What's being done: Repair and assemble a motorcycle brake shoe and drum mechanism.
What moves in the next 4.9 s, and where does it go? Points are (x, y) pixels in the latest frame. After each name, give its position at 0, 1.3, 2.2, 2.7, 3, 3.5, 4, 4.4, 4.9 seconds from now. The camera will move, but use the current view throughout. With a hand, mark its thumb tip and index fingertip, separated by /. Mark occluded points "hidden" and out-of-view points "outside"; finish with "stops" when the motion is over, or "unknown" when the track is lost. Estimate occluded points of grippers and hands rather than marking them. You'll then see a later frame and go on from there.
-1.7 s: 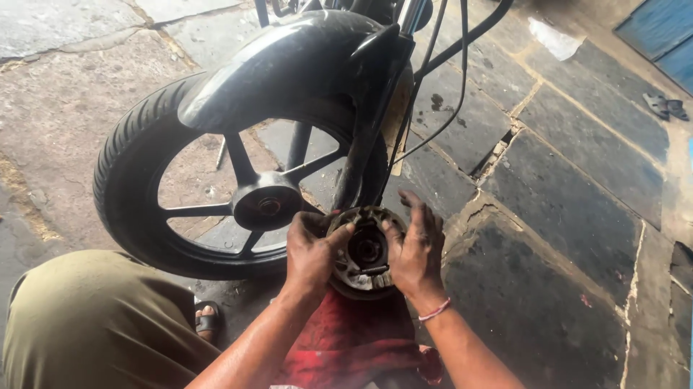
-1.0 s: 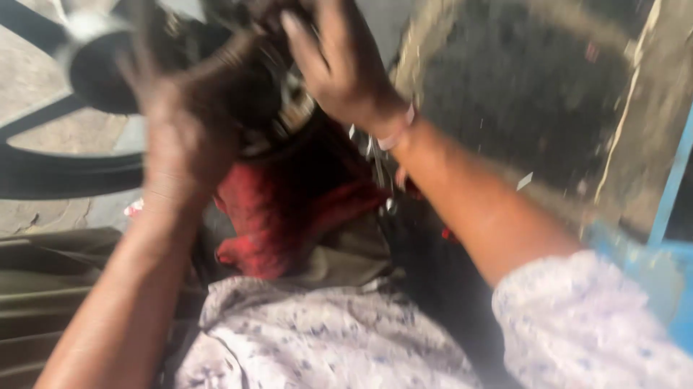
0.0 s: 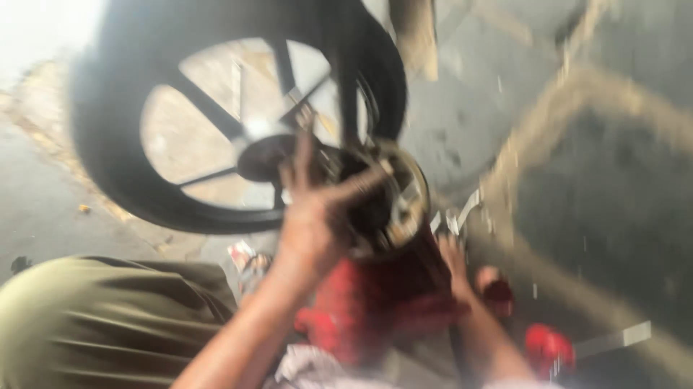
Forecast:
round drum brake backing plate: (374, 202) (351, 218) (340, 214) (341, 218) (341, 213) (338, 207) (342, 202) (342, 195) (344, 193)
pair of spring-linked brake shoes: (374, 199) (351, 213) (341, 210) (341, 214) (342, 210) (338, 203) (342, 199) (344, 190) (341, 190)
long steel rod: hidden hidden (475, 176) (404, 210) (439, 212) (431, 198) (487, 234) (484, 268) (439, 153)
left hand: (356, 212)/(379, 168) (331, 215)/(369, 185) (315, 201)/(298, 172) (316, 209)/(292, 193) (315, 208)/(290, 190) (312, 201)/(289, 186) (315, 189)/(289, 181) (300, 172)/(285, 173) (344, 253)/(335, 210)
right hand: (426, 251)/(428, 237) (504, 217)/(482, 195) (529, 229)/(521, 203) (478, 252)/(454, 218) (490, 251)/(470, 224) (511, 253)/(494, 220) (560, 276)/(549, 252) (535, 319)/(530, 298) (428, 246)/(427, 234)

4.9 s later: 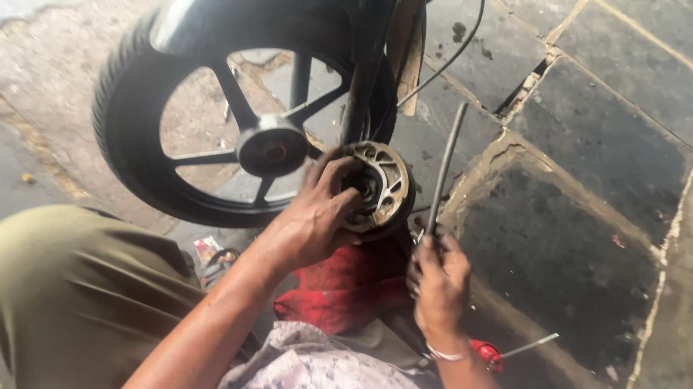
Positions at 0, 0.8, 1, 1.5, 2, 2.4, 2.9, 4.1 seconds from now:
round drum brake backing plate: (367, 190) (385, 196) stops
pair of spring-linked brake shoes: (365, 187) (382, 193) (381, 196) (383, 195) (380, 193) (385, 191) (384, 189) (388, 195)
long steel rod: (445, 175) (427, 290) (431, 290) (429, 279) (435, 297) (413, 267) (474, 274) (429, 221)
left hand: (354, 242)/(358, 202) (365, 241)/(374, 209) (365, 242)/(373, 212) (369, 242)/(377, 213) (370, 235)/(372, 212) (350, 186)/(343, 161) (354, 191)/(345, 165) (366, 174)/(360, 165)
right hand: (424, 247)/(422, 238) (465, 339)/(466, 308) (477, 343)/(474, 310) (467, 325)/(465, 294) (488, 347)/(483, 318) (459, 322)/(463, 293) (477, 328)/(482, 300) (473, 272)/(473, 251)

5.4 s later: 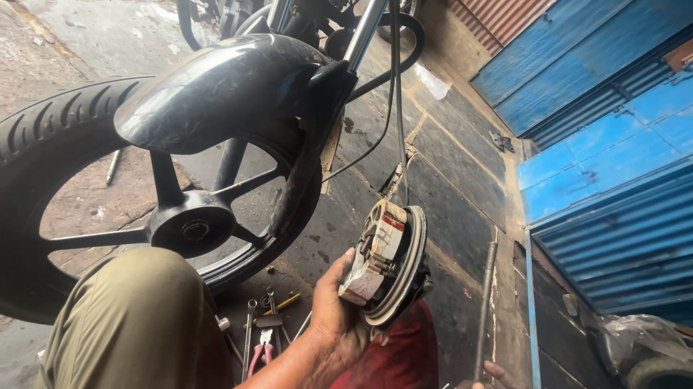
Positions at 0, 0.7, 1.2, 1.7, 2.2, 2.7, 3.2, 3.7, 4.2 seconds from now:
long steel rod: hidden hidden (454, 330) (441, 323) (431, 320) (427, 316) stops

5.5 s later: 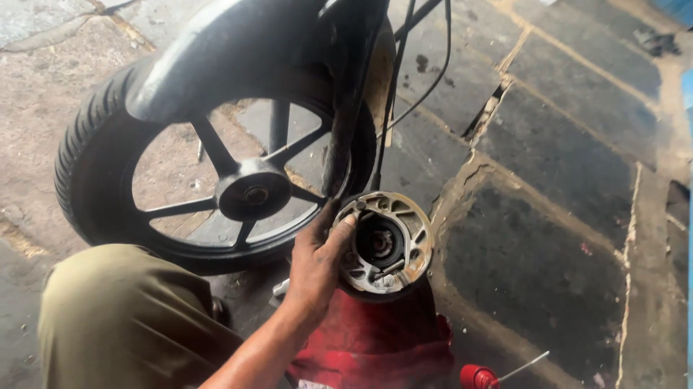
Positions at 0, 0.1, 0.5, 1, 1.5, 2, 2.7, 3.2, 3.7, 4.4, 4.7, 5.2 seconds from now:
round drum brake backing plate: (381, 246) (382, 244) (381, 241) (386, 240) (378, 233) (377, 238) (374, 243) (372, 239) (377, 247) (376, 238) (379, 240) (398, 263)
pair of spring-linked brake shoes: (382, 242) (385, 247) (384, 244) (404, 244) (398, 230) (395, 236) (390, 240) (384, 241) (384, 250) (376, 233) (378, 231) (396, 243)
left hand: (349, 218)/(344, 196) (360, 222)/(342, 194) (341, 209)/(354, 203) (357, 216)/(363, 206) (357, 223)/(364, 201) (354, 229)/(353, 201) (345, 225)/(346, 205) (381, 242)/(353, 230) (364, 236)/(368, 240) (353, 216)/(361, 225) (364, 224)/(345, 207) (366, 272)/(372, 221)

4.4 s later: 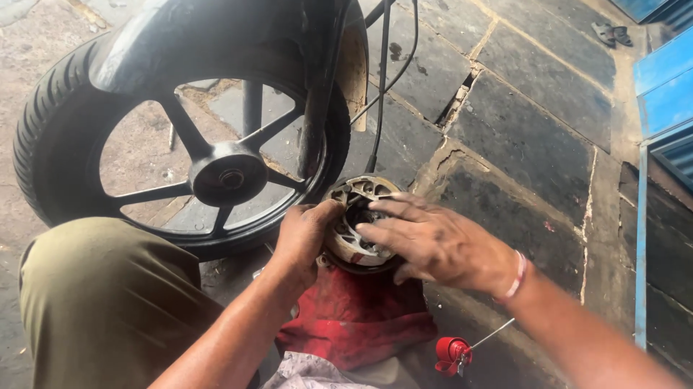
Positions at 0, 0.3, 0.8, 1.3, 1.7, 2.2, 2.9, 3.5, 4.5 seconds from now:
round drum brake backing plate: (363, 227) (366, 229) (385, 251) (402, 256) (402, 256) (397, 253) (384, 255) (387, 257) (402, 260)
pair of spring-linked brake shoes: (362, 221) (364, 219) (383, 231) (399, 230) (406, 218) (405, 242) (386, 259) (395, 256) (407, 252)
left hand: (338, 205)/(347, 214) (350, 213)/(329, 197) (353, 262)/(358, 210) (356, 261)/(369, 220) (367, 236)/(369, 225) (378, 251)/(392, 226) (361, 217)/(339, 229) (363, 210)/(371, 228) (364, 217)/(371, 225)
right hand: (395, 279)/(363, 222) (401, 272)/(358, 218) (431, 296)/(384, 216) (470, 247)/(397, 213) (461, 215)/(405, 210) (420, 225)/(418, 205) (387, 236)/(408, 176) (390, 232)/(418, 173) (406, 279)/(421, 206)

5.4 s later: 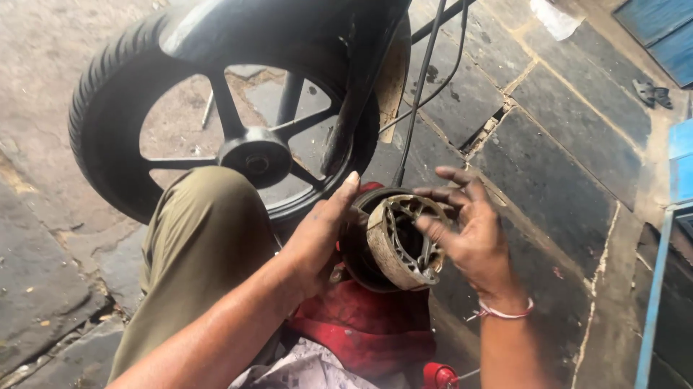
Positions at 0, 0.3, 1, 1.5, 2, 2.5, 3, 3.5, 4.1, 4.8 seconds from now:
round drum brake backing plate: (387, 240) (387, 240) (397, 240) (394, 233) (391, 240) (397, 233) (406, 241) (399, 245) stops
pair of spring-linked brake shoes: (408, 241) (399, 244) (407, 247) (398, 241) (393, 253) (409, 235) (404, 227) (399, 204) (386, 167) (405, 231)
left hand: (354, 179)/(382, 229) (387, 225)/(376, 230) (384, 234)/(374, 235) (384, 227)/(378, 226) (378, 219)/(379, 218) (364, 204)/(376, 192) (372, 226)/(386, 194) (379, 215)/(366, 194) (367, 191)/(369, 186) (378, 264)/(390, 239)
right hand: (424, 214)/(440, 173) (408, 225)/(413, 163) (410, 229)/(409, 169) (401, 225)/(409, 179) (394, 228)/(418, 184) (412, 200)/(431, 177) (407, 184)/(419, 165) (452, 171)/(438, 159) (396, 187)/(425, 145) (417, 245)/(461, 172)

